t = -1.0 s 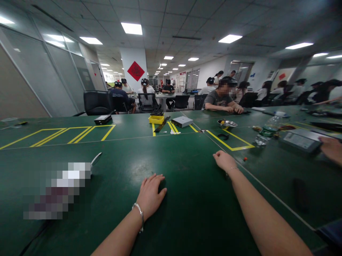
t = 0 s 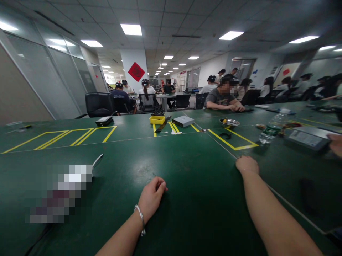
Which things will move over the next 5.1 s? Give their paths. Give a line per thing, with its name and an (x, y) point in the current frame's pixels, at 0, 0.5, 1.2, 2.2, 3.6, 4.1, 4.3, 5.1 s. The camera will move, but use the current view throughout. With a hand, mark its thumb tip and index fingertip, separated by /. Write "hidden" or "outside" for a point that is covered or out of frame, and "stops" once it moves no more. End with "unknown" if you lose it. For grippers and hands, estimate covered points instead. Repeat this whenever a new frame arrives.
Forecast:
small red-orange plastic cap: (223, 159) (195, 158) (165, 179) (164, 180) (168, 183) (250, 157) (249, 158) (247, 161)
small black and silver component: hidden hidden (162, 180) (161, 181) hidden hidden hidden (247, 163)
left hand: (167, 174)/(168, 178) (166, 173)/(168, 177) (164, 172)/(167, 173) (164, 174)/(164, 172) (165, 181)/(165, 178) (166, 178)/(165, 173) (166, 179)/(166, 175) (169, 179)/(168, 167)
right hand: (241, 152)/(241, 152) (197, 149)/(196, 150) (168, 168)/(167, 167) (168, 167)/(166, 171) (164, 178)/(166, 174) (244, 151)/(247, 150) (247, 154)/(248, 152) (198, 153)/(197, 147)

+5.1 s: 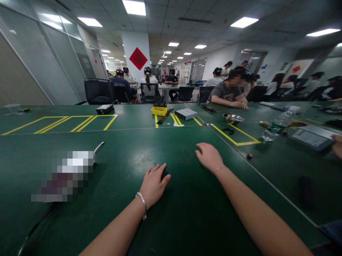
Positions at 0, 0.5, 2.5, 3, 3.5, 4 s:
small red-orange plastic cap: (250, 156) hidden hidden hidden (181, 161) (171, 171)
small black and silver component: (250, 157) hidden (163, 171) (164, 171) stops
left hand: (171, 168)/(170, 158) (170, 169)/(171, 161) (167, 165)/(167, 161) (169, 166)/(168, 162) (168, 165)/(168, 162) (169, 165)/(171, 165)
right hand: (201, 146)/(200, 140) (249, 148)/(253, 149) unknown

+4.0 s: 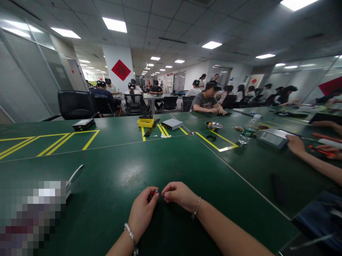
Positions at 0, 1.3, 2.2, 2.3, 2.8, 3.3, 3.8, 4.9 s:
small red-orange plastic cap: (162, 194) hidden hidden hidden (160, 195) (181, 171) hidden hidden
left hand: (160, 185)/(162, 184) (160, 182)/(161, 182) (159, 183)/(161, 184) (158, 183)/(160, 184) (159, 184)/(162, 185) (161, 185)/(162, 183) (163, 195)/(166, 189) (165, 196)/(163, 181)
right hand: (166, 189)/(167, 186) (161, 179)/(158, 182) (159, 185)/(157, 187) (159, 189)/(155, 184) (162, 190)/(159, 186) (183, 166)/(182, 161) (230, 156)/(231, 155) (221, 150)/(226, 148)

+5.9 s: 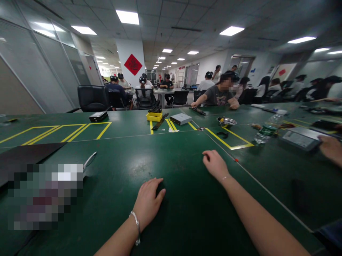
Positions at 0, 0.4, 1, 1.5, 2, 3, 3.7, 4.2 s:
small red-orange plastic cap: (236, 160) (236, 160) (215, 159) (201, 158) (167, 182) (162, 183) (157, 182) (156, 183)
left hand: (166, 182)/(166, 172) (166, 179)/(167, 179) (165, 177)/(167, 182) (166, 181)/(164, 174) (165, 180)/(167, 175) (164, 179)/(164, 176) (159, 177)/(159, 174) (159, 177)/(159, 175)
right hand: (208, 150)/(205, 148) (166, 185)/(162, 176) (235, 153)/(233, 153) (203, 154)/(201, 152) (170, 174)/(169, 170) (166, 176)/(167, 172) (166, 174)/(159, 172) (166, 176)/(159, 174)

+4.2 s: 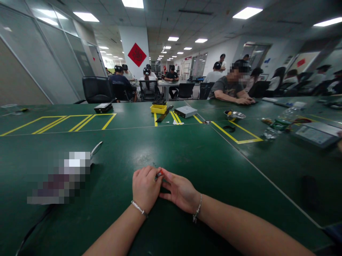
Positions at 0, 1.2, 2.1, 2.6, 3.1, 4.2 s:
left hand: (163, 166)/(163, 165) (169, 174)/(167, 162) (174, 174)/(168, 161) (170, 171)/(168, 160) (170, 171)/(168, 160) (168, 160)/(170, 160)

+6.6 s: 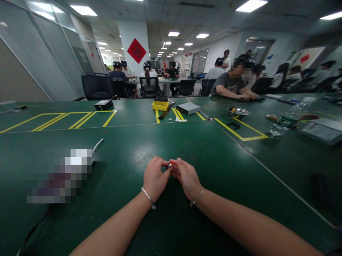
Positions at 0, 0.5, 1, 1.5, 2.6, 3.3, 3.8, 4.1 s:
small red-orange plastic cap: (172, 164) (171, 163) (185, 152) hidden hidden (257, 153) (257, 153) hidden
small black and silver component: (168, 166) (167, 165) (183, 152) hidden hidden hidden (166, 161) (166, 161)
left hand: (172, 159)/(171, 159) (170, 159)/(169, 159) (174, 162)/(171, 152) (171, 165)/(171, 158) (173, 167)/(173, 156) (172, 159)/(173, 154) (169, 154)/(171, 157) (168, 152)/(170, 159)
right hand: (179, 150)/(173, 154) (178, 153)/(170, 154) (188, 141)/(186, 140) (257, 145)/(255, 146) (249, 142)/(245, 137) (199, 141)/(195, 138) (214, 137)/(215, 129) (249, 144)/(251, 145)

